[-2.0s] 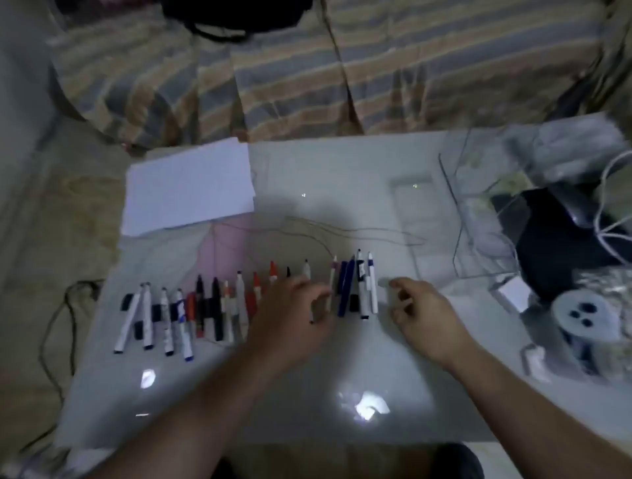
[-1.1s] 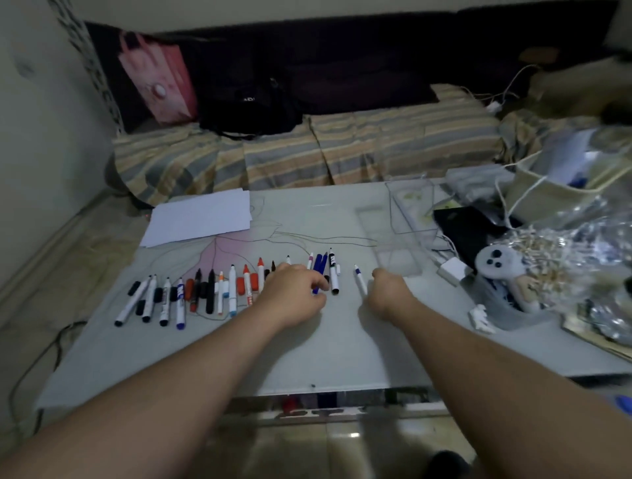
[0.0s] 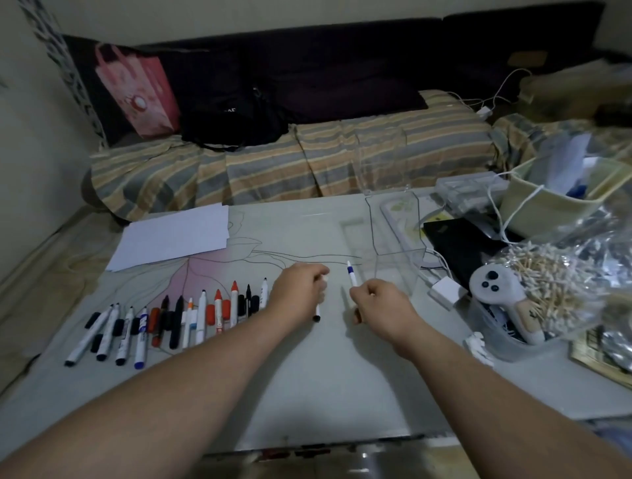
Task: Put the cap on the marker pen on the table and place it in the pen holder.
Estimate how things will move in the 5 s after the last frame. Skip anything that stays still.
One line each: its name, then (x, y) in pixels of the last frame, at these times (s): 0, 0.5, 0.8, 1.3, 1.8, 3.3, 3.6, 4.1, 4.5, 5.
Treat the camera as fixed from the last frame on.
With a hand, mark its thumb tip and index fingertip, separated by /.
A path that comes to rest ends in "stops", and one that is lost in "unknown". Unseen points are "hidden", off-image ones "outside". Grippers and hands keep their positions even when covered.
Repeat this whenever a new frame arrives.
thin white marker with blue band: (354, 281) (311, 266) (302, 269) (294, 276) (291, 275) hidden hidden hidden hidden hidden
small white cap: hidden (252, 272) (265, 271) (279, 275) (282, 272) hidden hidden hidden hidden hidden
white marker with black label: (318, 305) (318, 305) (318, 305) (318, 305) (318, 305) (322, 284) (314, 254) (300, 263) (298, 265) (284, 267)
black marker cap: (305, 309) (305, 309) (305, 309) (305, 309) (305, 309) (283, 286) (269, 273) (265, 263) (269, 267) (274, 265)
left hand: (322, 279)/(327, 271) (256, 275)/(257, 265) (266, 273)/(268, 266) (275, 275)/(278, 269) (294, 273)/(291, 266) (283, 295)/(285, 272) (271, 280)/(276, 265) (263, 268)/(273, 252) (267, 269)/(278, 254) (264, 249)/(265, 264)
right hand: (356, 292)/(357, 305) (315, 263)/(317, 268) (306, 266)/(309, 267) (294, 275)/(297, 273) (298, 279)/(300, 279) (323, 303)/(326, 303) (321, 259)/(319, 244) (303, 265)/(306, 264) (302, 266)/(305, 270) (286, 269)/(296, 272)

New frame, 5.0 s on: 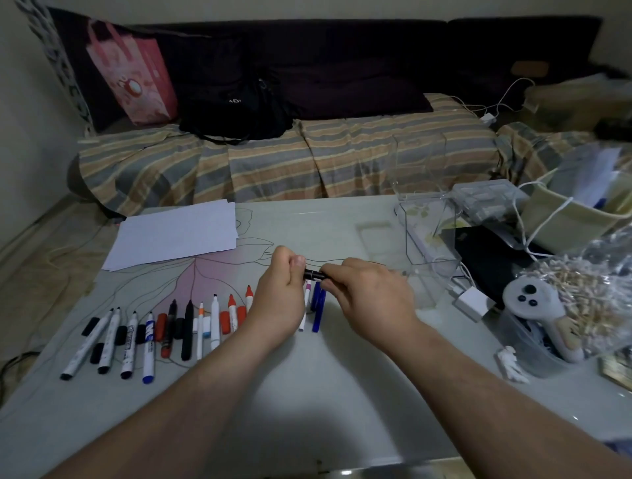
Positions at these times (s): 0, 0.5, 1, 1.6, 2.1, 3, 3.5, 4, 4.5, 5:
white marker with black label: (322, 277) (432, 222) (418, 271) stops
black marker cap: (308, 274) (454, 188) (440, 218) (427, 246) stops
blue pen: (319, 309) (319, 309) (319, 309) (345, 296) (358, 267) (337, 269) (339, 275) (437, 232) (415, 280) (415, 280)
blue pen cap: (315, 296) (315, 296) (308, 289) (316, 299) (291, 267) (299, 268) (318, 272) (458, 183) (431, 228) (412, 261)
thin white marker with pink band: (304, 307) (304, 307) (304, 307) (304, 307) (304, 307) (304, 307) (304, 307) (304, 307) (304, 307) (324, 292)
left hand: (298, 255)/(297, 272) (316, 307)/(315, 298) (335, 307)/(322, 305) (317, 301)/(316, 295) (286, 260)/(292, 267) (307, 260)/(297, 260) (323, 269)/(323, 277) (304, 292)/(306, 292) (313, 307)/(313, 299) (296, 309)/(295, 299)
right hand: (322, 279)/(331, 282) (436, 197)/(437, 204) (424, 247)/(417, 237) (338, 322)/(345, 317) (366, 283)/(359, 285) (341, 269)/(341, 260) (341, 276)/(336, 271) (441, 211)/(473, 162) (422, 249)/(416, 244) (316, 317)/(320, 310)

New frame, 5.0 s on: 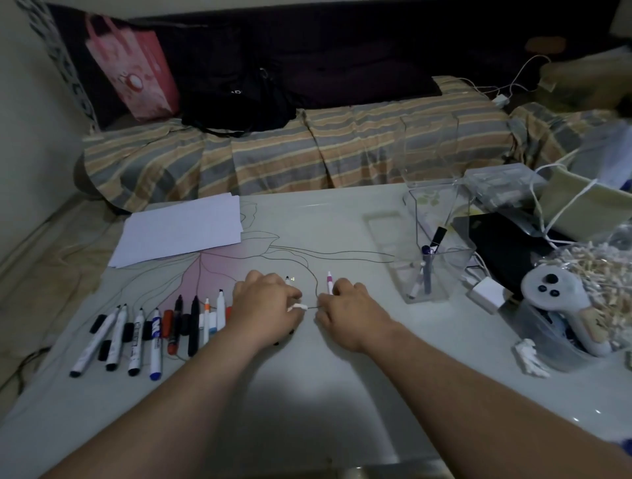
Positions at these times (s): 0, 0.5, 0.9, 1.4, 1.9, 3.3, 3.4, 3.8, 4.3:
thin white marker with pink band: (330, 285) (360, 267) (364, 259) (343, 265) (334, 273) hidden hidden hidden hidden
small white cap: (299, 307) (331, 289) (314, 266) (317, 264) (325, 271) hidden hidden hidden hidden
white marker with black tip: (285, 316) (285, 316) (285, 316) (285, 316) (285, 316) (285, 316) (285, 316) (294, 290) (341, 291)
black marker cap: hidden hidden hidden hidden hidden (278, 306) (278, 306) (276, 304) (300, 301)
left hand: (302, 304)/(301, 292) (330, 289)/(336, 289) (313, 269)/(321, 253) (313, 268)/(317, 264) (319, 271)/(326, 269) (260, 290)/(275, 288) (254, 290)/(268, 284) (284, 308)/(278, 291) (307, 302)/(298, 292)
right hand: (323, 311)/(327, 304) (368, 279)/(358, 271) (362, 261)/(352, 258) (338, 258)/(344, 264) (329, 269)/(339, 274) (330, 286)/(319, 280) (305, 313)/(295, 305) (305, 317)/(311, 319) (345, 310)/(349, 301)

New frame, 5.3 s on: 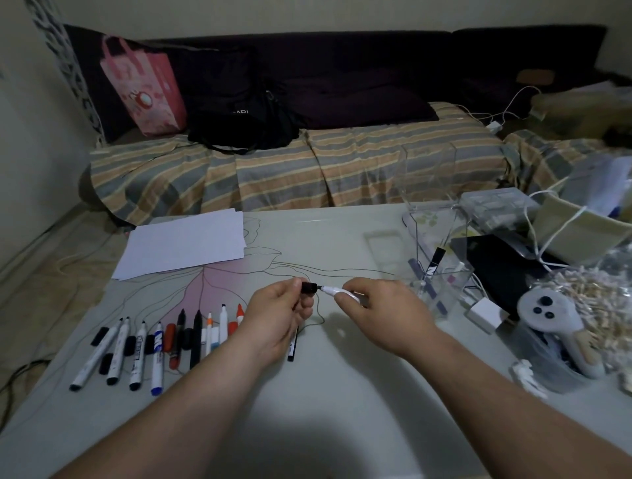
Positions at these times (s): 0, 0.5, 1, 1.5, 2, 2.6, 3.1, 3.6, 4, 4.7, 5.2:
white marker with black tip: (343, 293) (336, 293) (345, 291) (440, 263) (424, 296) hidden hidden hidden hidden hidden hidden
black marker cap: (309, 288) (323, 293) (330, 292) (452, 237) (433, 274) hidden hidden hidden hidden hidden hidden
thin black pen: (293, 343) (293, 343) (293, 343) (293, 343) (293, 343) (324, 316) (332, 298) (331, 301) (330, 302) (348, 281) (429, 274)
slim black pen cap: (268, 323) (268, 323) (268, 323) (268, 323) (268, 323) (292, 323) (294, 302) (301, 301) (303, 301) (334, 276) (435, 249)
left hand: (299, 281)/(312, 285) (321, 295)/(329, 290) (335, 291)/(339, 289) (358, 337)/(364, 336) (254, 301)/(269, 290) (280, 330)/(292, 315) (295, 311)/(303, 296) (296, 307)/(310, 292) (300, 305)/(314, 291) (335, 272)/(330, 255) (385, 337)/(391, 335)
right hand: (340, 287)/(347, 297) (339, 298)/(342, 296) (345, 292)/(346, 283) (447, 250)/(448, 229) (326, 309)/(317, 297) (343, 332)/(338, 319) (339, 297)/(332, 292) (336, 297)/(334, 298) (335, 298)/(332, 296) (349, 284)/(338, 278) (428, 262)/(433, 235)

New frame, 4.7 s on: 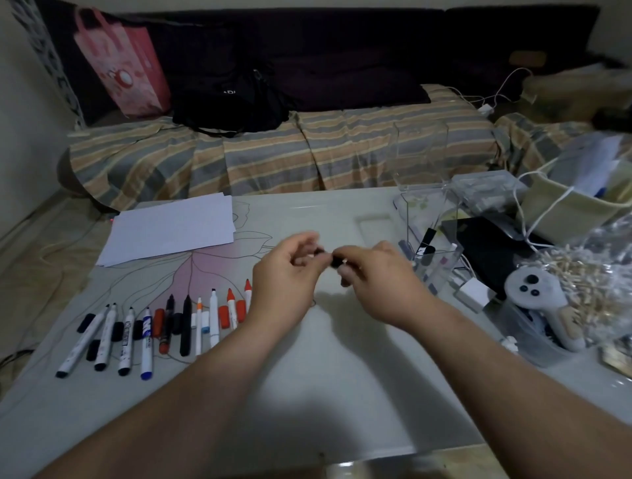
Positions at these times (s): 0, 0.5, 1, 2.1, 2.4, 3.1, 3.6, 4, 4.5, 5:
thin black pen: (339, 261) (418, 253) hidden (411, 272) hidden hidden hidden hidden hidden hidden
slim black pen cap: (325, 257) (426, 229) hidden hidden hidden hidden hidden hidden hidden hidden
white marker with red tip: (248, 293) (248, 293) (248, 293) (329, 277) (326, 264) (311, 271) (322, 280) (424, 243) (422, 271) hidden
red marker cap: (241, 310) (241, 310) (241, 310) (263, 280) (267, 273) (296, 271) (312, 282) (438, 211) (439, 247) (439, 247)
white marker with red tip and label: (232, 309) (232, 309) (232, 309) (232, 309) (232, 309) (232, 309) (232, 309) (232, 309) (244, 305) (255, 302)
left hand: (326, 253)/(320, 236) (376, 316)/(381, 315) (301, 309)/(318, 306) (260, 285)/(270, 274) (272, 280)/(277, 266) (296, 275)/(298, 265) (314, 282)/(319, 279) (345, 295)/(353, 292) (235, 310)/(262, 296) (234, 323)/(221, 299)
right hand: (340, 265)/(329, 259) (418, 242)/(424, 215) (391, 242)/(377, 233) (348, 281)/(333, 285) (335, 267)/(332, 264) (316, 277)/(322, 270) (321, 278)/(323, 274) (430, 230)/(438, 211) (311, 285)/(300, 272) (259, 329)/(269, 315)

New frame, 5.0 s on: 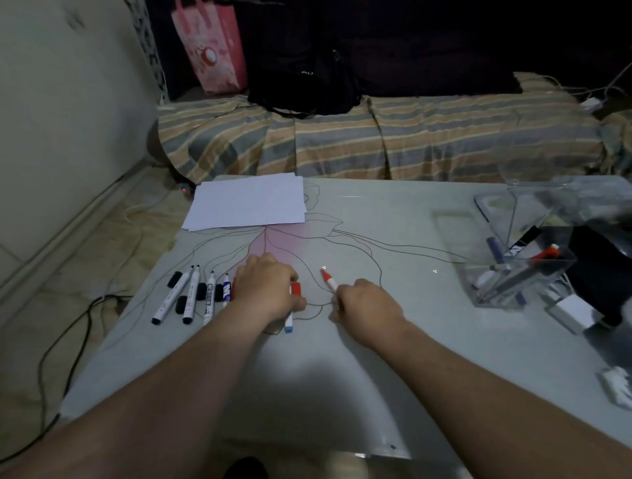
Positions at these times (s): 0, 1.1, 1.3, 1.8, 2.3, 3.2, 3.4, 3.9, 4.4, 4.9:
white marker with red tip and label: (333, 283) (418, 263) (416, 262) (443, 291) (552, 251) hidden hidden hidden hidden hidden
red marker cap: (295, 290) (384, 262) (393, 261) (415, 285) (563, 218) (524, 259) stops
white marker with light blue end: (289, 319) (289, 319) (289, 319) (289, 319) (289, 319) (312, 288) (323, 280) (386, 282) (407, 258) (405, 263)
white cap with light blue end: (286, 295) (286, 295) (286, 295) (286, 295) (286, 295) (280, 291) (279, 290) (334, 275) (356, 258) (379, 262)
left hand: (308, 301)/(295, 276) (373, 268)/(383, 250) (387, 262)/(395, 255) (423, 286)/(421, 280) (477, 325)/(483, 318) (292, 282)/(285, 267) (287, 303)/(279, 276) (336, 283)/(337, 267) (350, 263)/(359, 252) (375, 266)/(382, 258)
right hand: (331, 311)/(340, 299) (413, 264)/(414, 262) (405, 264)/(410, 268) (429, 289)/(421, 285) (555, 219)/(558, 215) (309, 319)/(302, 298) (313, 312)/(319, 305) (389, 304)/(389, 305) (410, 263)/(418, 265) (401, 268)/(409, 270)

